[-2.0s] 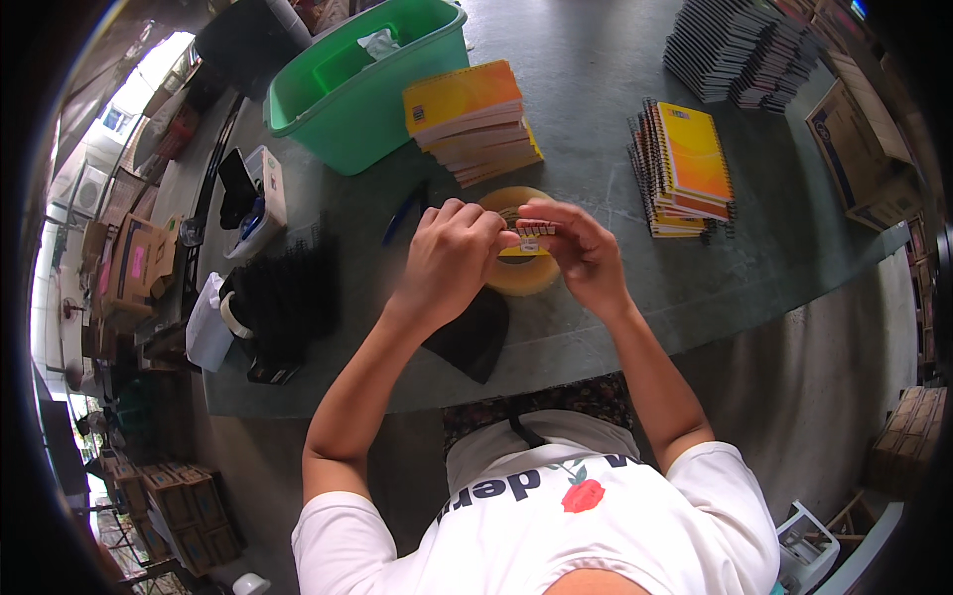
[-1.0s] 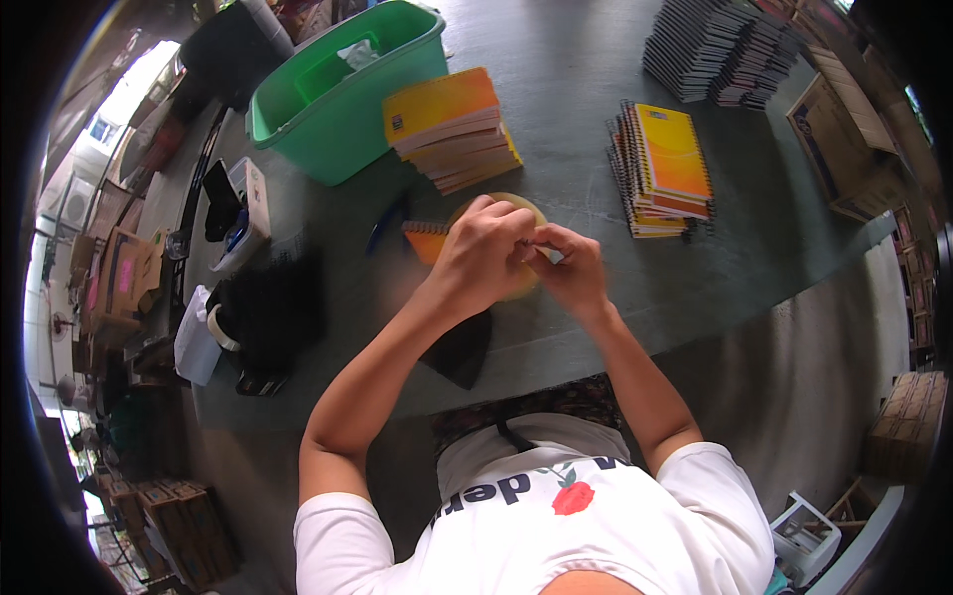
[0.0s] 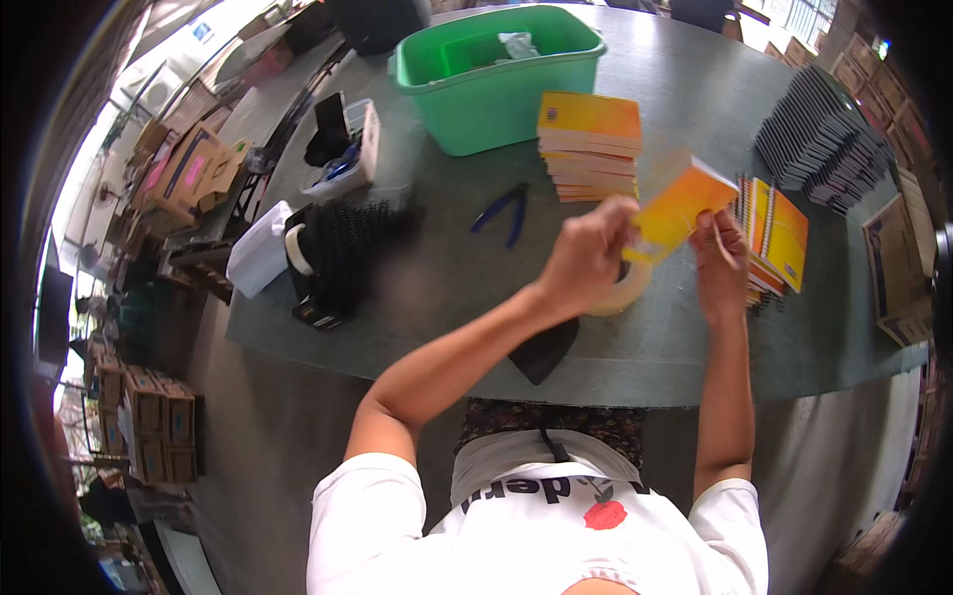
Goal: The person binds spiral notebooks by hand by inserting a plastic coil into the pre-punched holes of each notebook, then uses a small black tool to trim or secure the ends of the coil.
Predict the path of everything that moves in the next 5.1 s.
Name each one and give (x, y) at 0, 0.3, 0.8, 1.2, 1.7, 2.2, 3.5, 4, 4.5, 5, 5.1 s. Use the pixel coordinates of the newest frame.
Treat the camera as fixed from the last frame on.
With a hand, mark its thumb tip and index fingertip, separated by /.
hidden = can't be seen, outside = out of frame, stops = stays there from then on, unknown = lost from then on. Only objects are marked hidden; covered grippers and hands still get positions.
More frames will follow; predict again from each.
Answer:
yellow-orange notebook: (679, 211) (633, 227) (585, 246) (570, 246) (571, 250) (570, 253) (582, 252) (596, 256) (597, 263) (574, 260) (570, 261)
black rounded pad tool: (546, 350) (546, 350) (546, 350) (546, 350) (546, 350) (546, 350) (544, 351) (548, 268) (559, 289) (514, 315) (514, 315)
black plastic spiral coil: hidden hidden hidden (510, 214) (527, 239) (484, 310) (505, 230) (530, 232) (517, 239) (545, 246) (545, 247)
left hand: (615, 223)/(631, 204) (433, 265)/(417, 268) (432, 286)/(417, 283) (516, 248)/(521, 230) (528, 241)/(524, 234) (526, 240)/(523, 240) (548, 304)/(548, 292) (517, 243)/(536, 223) (542, 274)/(556, 255) (538, 255)/(539, 237) (533, 252)/(536, 235)
right hand: (708, 215)/(697, 204) (637, 221)/(633, 209) (589, 237)/(586, 220) (566, 231)/(565, 227) (562, 235)/(555, 229) (562, 239)/(552, 234) (573, 236)/(572, 220) (612, 254)/(608, 242) (610, 262)/(607, 249) (570, 258)/(567, 235) (569, 259)/(570, 240)

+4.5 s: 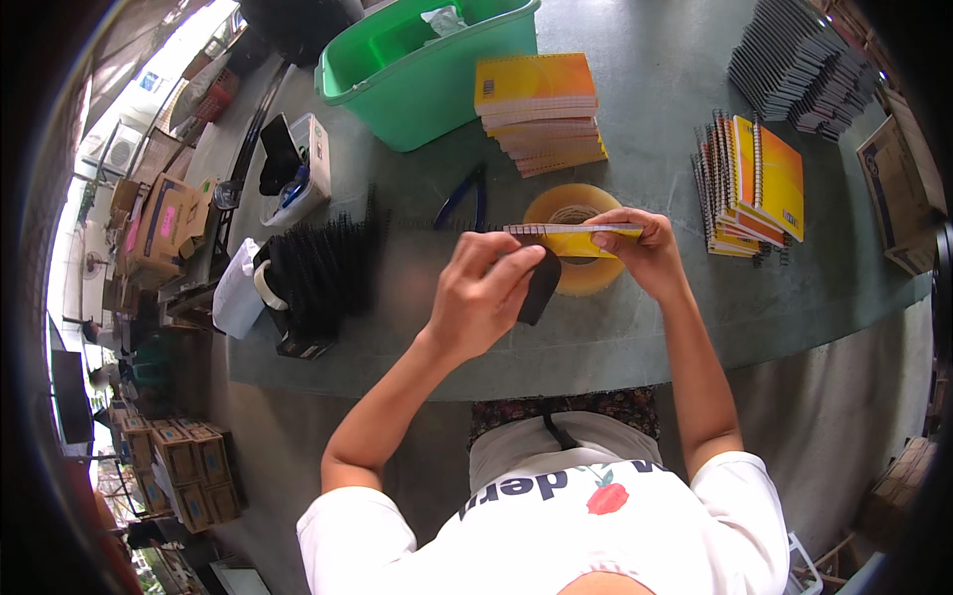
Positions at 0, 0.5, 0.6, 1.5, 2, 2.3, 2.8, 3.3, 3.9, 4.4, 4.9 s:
yellow-orange notebook: (578, 239) (551, 241) (546, 242) (537, 245) (528, 240) (537, 238) (556, 230) (575, 235) (588, 240) (585, 244) (574, 242)
black rounded pad tool: (533, 283) (491, 317) (491, 317) (491, 317) (491, 317) (495, 312) (502, 265) (491, 222) (559, 276) (529, 241) (522, 331)
black plastic spiral coil: (484, 229) (513, 234) (514, 235) (516, 223) (514, 229) (473, 234) (524, 210) (543, 217) (505, 224) (572, 233) (561, 235)
left hand: (516, 264)/(526, 243) (508, 244)/(505, 225) (503, 242)/(502, 224) (516, 235)/(515, 217) (527, 245)/(501, 232) (501, 300)/(487, 266) (493, 272)/(504, 234) (499, 235)/(503, 205) (535, 257)/(554, 230) (522, 230)/(530, 199) (551, 254)/(553, 231)
right hand: (591, 236)/(586, 223) (544, 241)/(535, 217) (544, 242)/(540, 222) (543, 233)/(538, 222) (533, 231)/(534, 217) (534, 227)/(538, 215) (565, 224)/(565, 213) (594, 233)/(586, 215) (590, 239)/(582, 223) (592, 245)/(582, 228) (580, 240)/(567, 225)

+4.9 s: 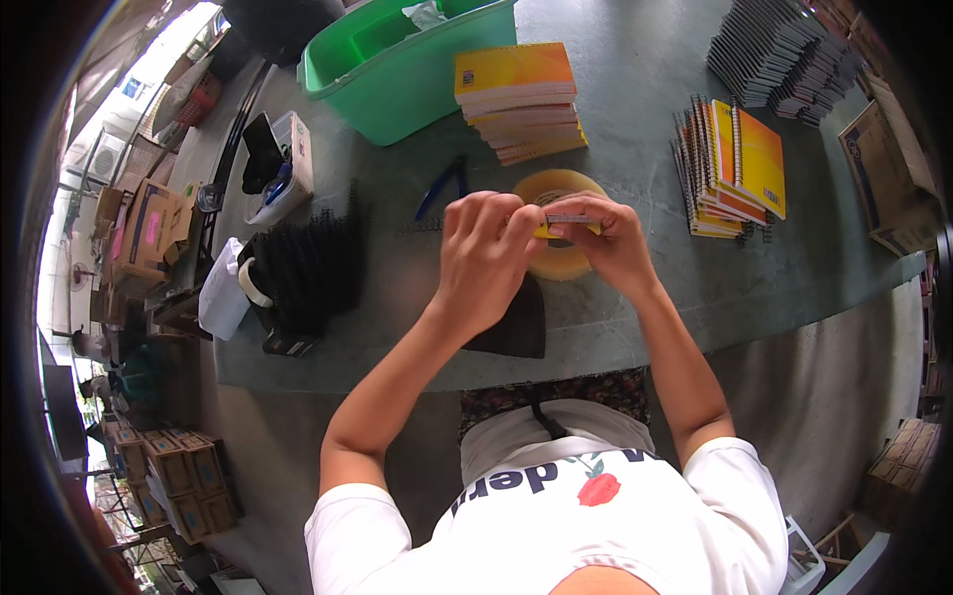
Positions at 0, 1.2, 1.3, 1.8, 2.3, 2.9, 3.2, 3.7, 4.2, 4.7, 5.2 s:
yellow-orange notebook: (554, 226) (549, 227) (548, 228) (545, 229) (554, 230) (558, 228) (573, 230) (567, 226) (563, 228) (572, 233) (505, 216)
black plastic spiral coil: (541, 219) (533, 219) (536, 221) (533, 219) (544, 221) (552, 220) (568, 224) (566, 219) (556, 221) (568, 218) (501, 199)
left hand: (531, 239)/(532, 215) (525, 229)/(529, 213) (522, 230)/(529, 206) (537, 225)/(534, 195) (539, 227)/(536, 200) (551, 237)/(556, 200) (554, 225)/(564, 207) (564, 229)/(559, 208) (552, 224)/(551, 200) (567, 229)/(562, 202) (605, 234)/(610, 218)
right hand: (559, 224)/(546, 210) (559, 227)/(556, 202) (560, 228)/(554, 205) (559, 225)/(555, 207) (565, 228)/(562, 211) (577, 228)/(570, 206) (590, 222)/(580, 203) (585, 218)/(577, 203) (582, 227)/(577, 205) (595, 224)/(589, 207) (600, 233)/(600, 218)

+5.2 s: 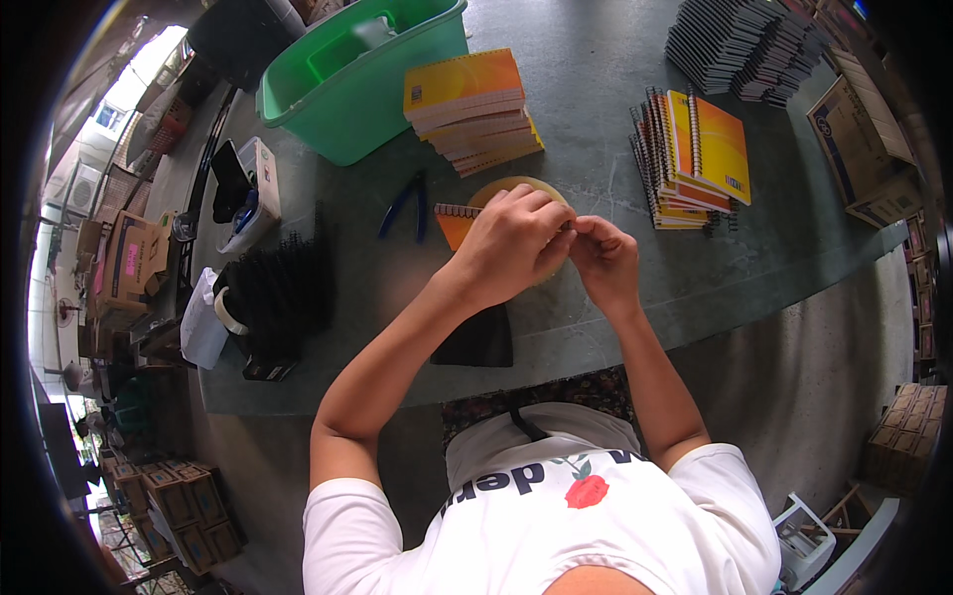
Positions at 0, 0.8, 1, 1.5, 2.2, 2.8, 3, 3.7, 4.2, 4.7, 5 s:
yellow-orange notebook: (722, 150) (673, 149) hidden hidden hidden hidden hidden hidden hidden hidden hidden
yellow-orange notebook: (465, 228) (564, 71) (697, 151) stops
yellow-orange notebook: (462, 80) (462, 80) (462, 80) (475, 73) (493, 208) (473, 215) (479, 221) (476, 229) (468, 232) (466, 234) (478, 233)
black plastic spiral coil: (694, 137) (645, 147) hidden hidden hidden hidden hidden hidden hidden hidden hidden
black plastic spiral coil: (462, 211) (559, 35) (661, 162) (672, 143) stops
black plastic spiral coil: hidden hidden hidden hidden hidden (323, 239) (315, 240) (440, 224) (437, 220) (418, 226) (417, 222)
left hand: (566, 238)/(570, 222) (560, 80)/(549, 44) (697, 93)/(680, 85) (473, 93)/(467, 77) (477, 228)/(488, 219) (341, 273)/(334, 282) (327, 261)/(318, 262) (445, 228)/(443, 224) (439, 215)/(434, 209) (427, 227)/(422, 208) (460, 279)/(461, 255)
right hand: (563, 237)/(562, 222) (680, 152)/(689, 131) (721, 140)/(708, 120) (766, 158)/(771, 128) (535, 162)/(520, 148) (506, 203)/(484, 194) (488, 210)/(476, 201) (472, 215)/(464, 207) (467, 224)/(459, 212) (462, 222)/(463, 211) (469, 221)/(464, 206)

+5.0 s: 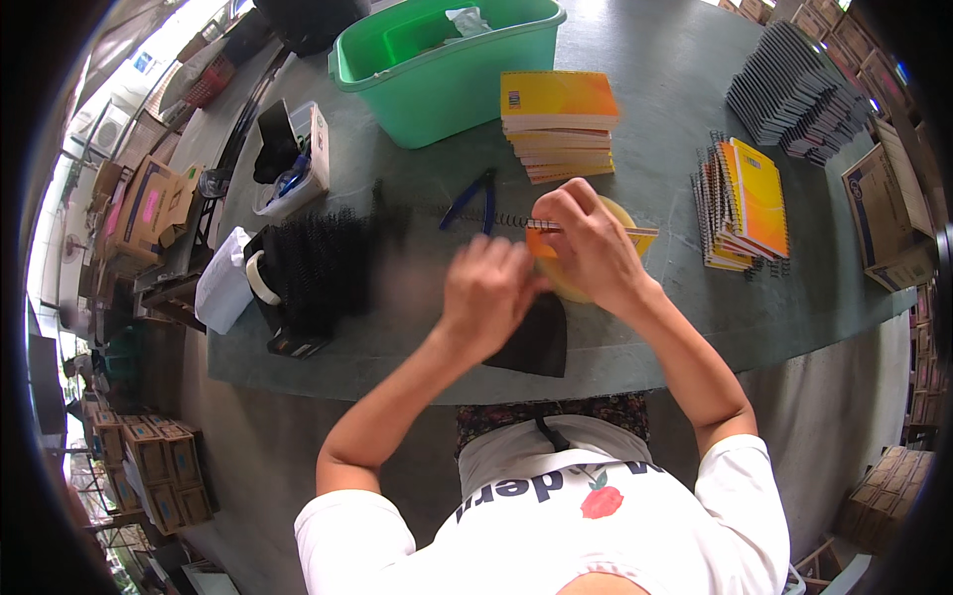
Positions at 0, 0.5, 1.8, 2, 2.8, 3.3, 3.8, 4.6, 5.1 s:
yellow-orange notebook: (566, 242) (584, 250) (550, 250) (547, 250) (551, 247) (562, 248) (587, 230) (620, 241) (576, 231)
black rounded pad tool: (533, 338) (525, 255) (505, 319) (505, 319) (507, 321) (528, 302) (562, 289) (601, 232) (556, 349)
black plastic spiral coil: (499, 220) (544, 227) (527, 235) (534, 234) (508, 232) (509, 229) (535, 218) (617, 228) (574, 213)
left hand: (521, 284)/(527, 260) (513, 259)/(533, 238) (520, 246)/(504, 231) (522, 241)/(507, 229) (507, 328)/(495, 277) (516, 289)/(508, 245) (537, 256)/(558, 231) (576, 211)/(598, 182) (563, 311)/(569, 290)
right hand: (550, 228)/(550, 213) (604, 241)/(595, 229) (552, 237)/(556, 222) (555, 237)/(561, 227) (561, 235)/(563, 221) (575, 236)/(574, 219) (608, 235)/(605, 220) stops

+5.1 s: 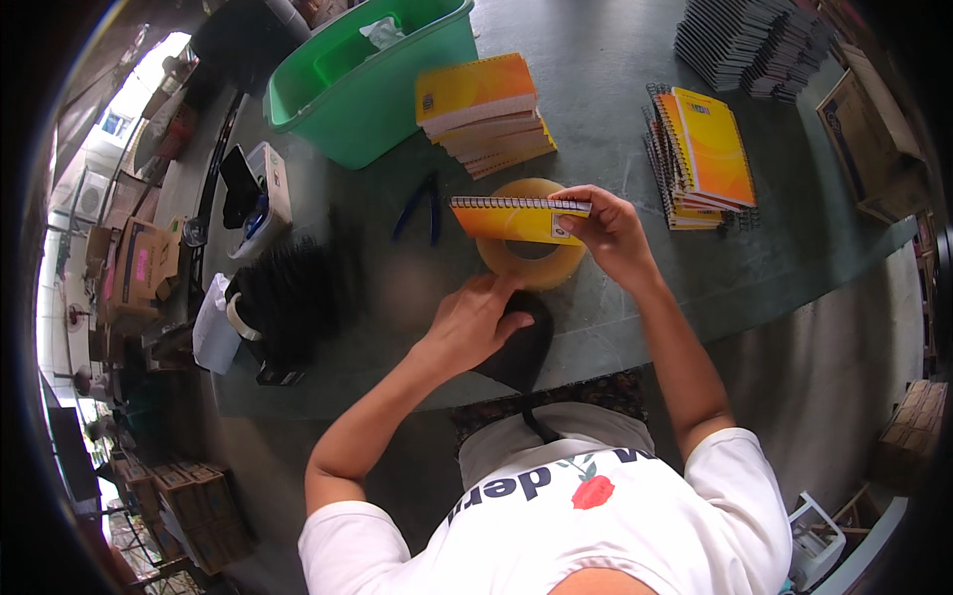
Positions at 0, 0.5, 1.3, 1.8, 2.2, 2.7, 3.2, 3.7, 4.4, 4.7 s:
yellow-orange notebook: (518, 220) (551, 227) (556, 232) (552, 235) (541, 236) (545, 239) (545, 235) (554, 233) (491, 225) (496, 224)
black rounded pad tool: (515, 342) (493, 340) stops
black plastic spiral coil: (514, 202) (557, 214) (560, 213) (557, 211) (545, 214) (544, 218) (546, 222) (563, 217) (491, 209) (487, 222)
left hand: (519, 303)/(519, 281) (539, 230)/(541, 211) (545, 225)/(544, 199) (548, 227)/(546, 209) (533, 229)/(527, 199) (539, 227)/(527, 212) (534, 229)/(528, 207) (551, 227)/(546, 211) (590, 237)/(599, 218) (595, 240)/(602, 214)
right hand: (557, 222)/(548, 202) (574, 227)/(571, 212) (583, 206)/(562, 212) (578, 205)/(559, 210) (561, 218)/(554, 209) (563, 218)/(560, 205) (563, 227)/(554, 211) (574, 228)/(571, 200) (587, 234)/(577, 224) (596, 237)/(588, 216)

